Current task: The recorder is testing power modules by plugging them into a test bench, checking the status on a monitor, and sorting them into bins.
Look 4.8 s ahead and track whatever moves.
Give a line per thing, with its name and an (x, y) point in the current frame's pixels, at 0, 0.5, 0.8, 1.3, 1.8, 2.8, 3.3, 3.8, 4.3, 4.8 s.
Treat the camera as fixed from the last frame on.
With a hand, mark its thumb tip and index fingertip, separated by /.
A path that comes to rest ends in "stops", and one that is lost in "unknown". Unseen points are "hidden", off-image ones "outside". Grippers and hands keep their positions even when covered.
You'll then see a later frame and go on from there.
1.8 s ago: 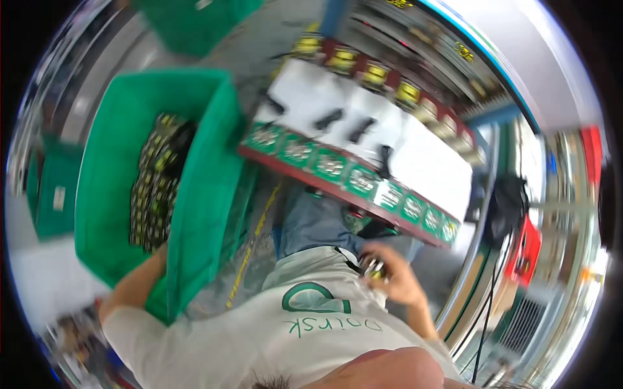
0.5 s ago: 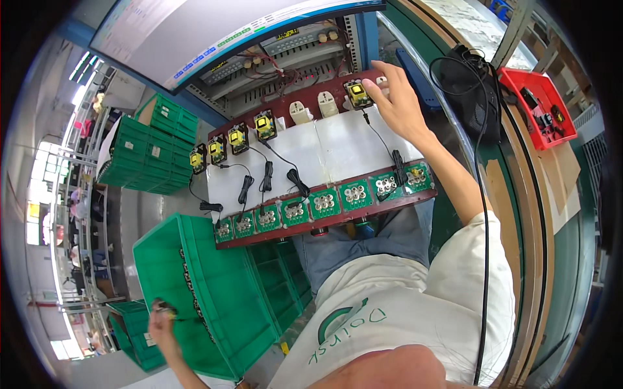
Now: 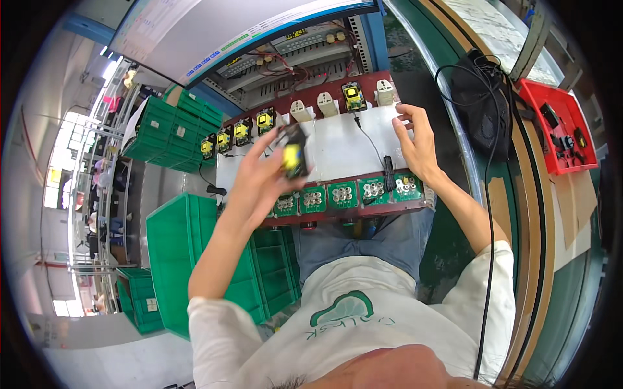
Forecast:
power module with yellow transformer and black cable: (293, 154) (319, 109) stops
power module with yellow transformer and black cable: hidden hidden hidden hidden (218, 260) (184, 267) (129, 282) (153, 287) (146, 292) (151, 302)
left hand: (276, 154)/(277, 131) (315, 103)/(310, 97) (320, 99)/(312, 94) (161, 224)/(170, 221) (224, 263)/(220, 268) (189, 263)/(181, 267) (128, 273)/(122, 284) (153, 279)/(148, 286) (146, 289)/(142, 294) (145, 299)/(145, 302)
right hand: (395, 123)/(397, 108) (391, 130)/(393, 115) (390, 132)/(391, 117) (406, 142)/(404, 131) (330, 277)/(330, 276) (332, 276)/(330, 270) (323, 268)/(319, 263) (316, 282)/(311, 279) (203, 265)/(197, 262) (216, 260)/(211, 255)

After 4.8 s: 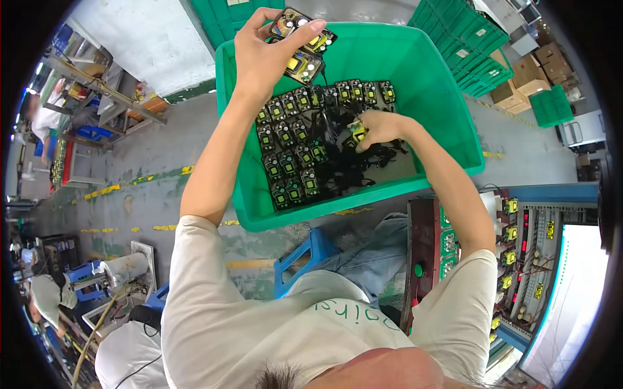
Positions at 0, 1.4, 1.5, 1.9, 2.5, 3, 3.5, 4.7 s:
power module with yellow transformer and black cable: (302, 39) (367, 104) (378, 128) (346, 154) (309, 364) (351, 348) (369, 346) (352, 333)
power module with yellow transformer and black cable: (358, 130) (437, 146) (411, 130) (418, 72) (578, 311) (402, 349) (401, 339) (349, 352)
left hand: (314, 27)/(298, 19) (375, 113)/(379, 86) (377, 137)/(392, 108) (342, 171)/(360, 154) (323, 371)/(376, 330) (384, 320)/(384, 323) (400, 328)/(392, 334) (368, 327)/(362, 326)
right hand: (363, 150)/(372, 142) (428, 164)/(435, 167) (409, 146)/(417, 147) (406, 84)/(409, 93) (565, 324)/(585, 278) (380, 354)/(400, 340) (390, 341)/(407, 332) (342, 360)/(348, 349)

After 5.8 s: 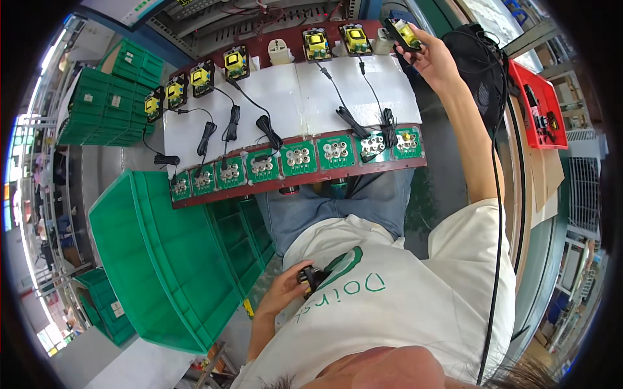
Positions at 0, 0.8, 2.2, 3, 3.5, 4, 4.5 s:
power module with yellow transformer and black cable: (311, 279) (258, 110) (278, 51) stops
left hand: (312, 286)/(312, 263) (275, 119)/(233, 81) (381, 127)/(365, 120) (362, 158)/(364, 151) (383, 135)/(385, 134) (368, 127)/(372, 124) (363, 145)/(361, 146)
right hand: (417, 31)/(406, 33) (402, 32)/(400, 31) (405, 104)/(411, 113) (436, 156)/(438, 156) (409, 125)/(414, 134) (403, 127)/(412, 137) (401, 128)/(411, 136)

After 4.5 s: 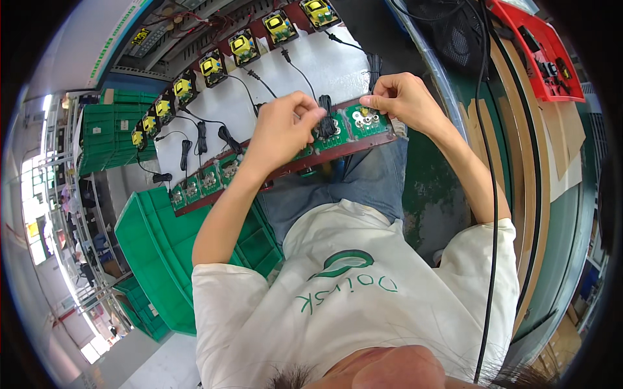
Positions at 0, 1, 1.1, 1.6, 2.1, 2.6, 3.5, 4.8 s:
left hand: (317, 132)/(316, 133) (293, 140)/(287, 137) (305, 139)/(294, 137) (312, 119)/(301, 112) (281, 119)/(277, 114) (264, 154)/(252, 148) (246, 191)/(238, 189) (262, 178)/(244, 173)
right hand: (362, 103)/(379, 108) (352, 123)/(339, 106) (354, 121)/(344, 110) (350, 120)/(340, 114) (307, 144)/(310, 138) (294, 128)/(301, 131) (278, 154)/(256, 148) (278, 163)/(268, 160)

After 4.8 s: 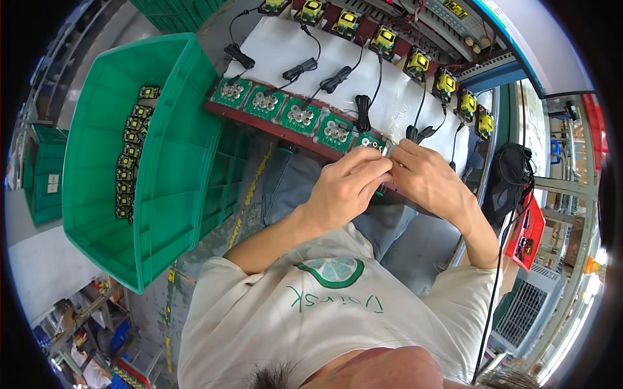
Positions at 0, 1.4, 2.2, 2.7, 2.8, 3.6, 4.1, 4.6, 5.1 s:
power module with yellow transformer and black cable: (274, 4) (274, 4) (274, 4) (274, 4) (274, 4) (274, 4) (274, 4) (283, 8) (304, 3)
left hand: (383, 174)/(388, 161) (372, 200)/(363, 195) (311, 101)/(291, 103) (318, 45)/(291, 56) (295, 42)/(266, 50) (264, 50)/(244, 67) outside/(232, 18) outside/(294, 2) outside
right hand: (393, 173)/(390, 164) (381, 145)/(385, 135) (365, 155)/(363, 146) (354, 128)/(358, 123) (355, 128)/(360, 123) (297, 90)/(300, 72) (276, 96)/(286, 82) (292, 46)/(303, 35) (383, 23)/(394, 27)

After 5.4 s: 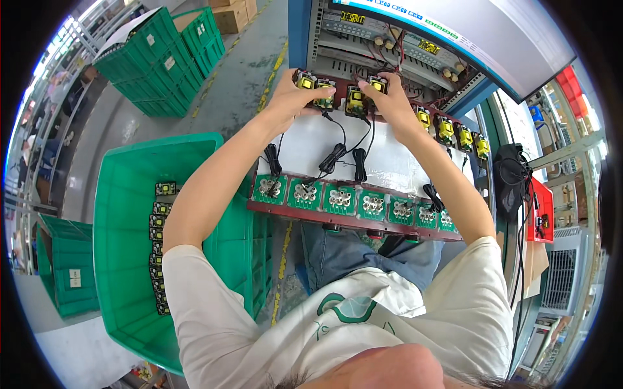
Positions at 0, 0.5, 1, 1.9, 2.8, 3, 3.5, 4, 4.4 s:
power module with yellow transformer and black cable: (306, 84) (302, 68) (423, 318) (506, 315) hidden hidden hidden hidden hidden
power module with yellow transformer and black cable: (324, 92) (326, 76) (416, 348) (501, 326) hidden hidden hidden hidden hidden
power module with yellow transformer and black cable: (356, 100) (364, 87) (440, 331) (489, 342) hidden hidden hidden hidden hidden
power module with yellow transformer and black cable: (377, 87) (393, 83) (460, 328) (489, 353) hidden hidden hidden hidden hidden
left hand: (334, 90)/(311, 76) (315, 83)/(306, 56) (399, 350)/(424, 312) (506, 322)/(510, 304) (482, 361)/(518, 351) outside/(488, 376) (178, 348)/(209, 325) (191, 276)/(182, 280) (193, 280)/(177, 280)
right hand: (365, 88)/(382, 77) (369, 86)/(393, 73) (453, 345)/(468, 307) (496, 349)/(498, 353) (410, 309)/(404, 306) (386, 298)/(380, 295) (363, 297)/(357, 293) (354, 289)/(353, 289) (345, 287)/(350, 286)

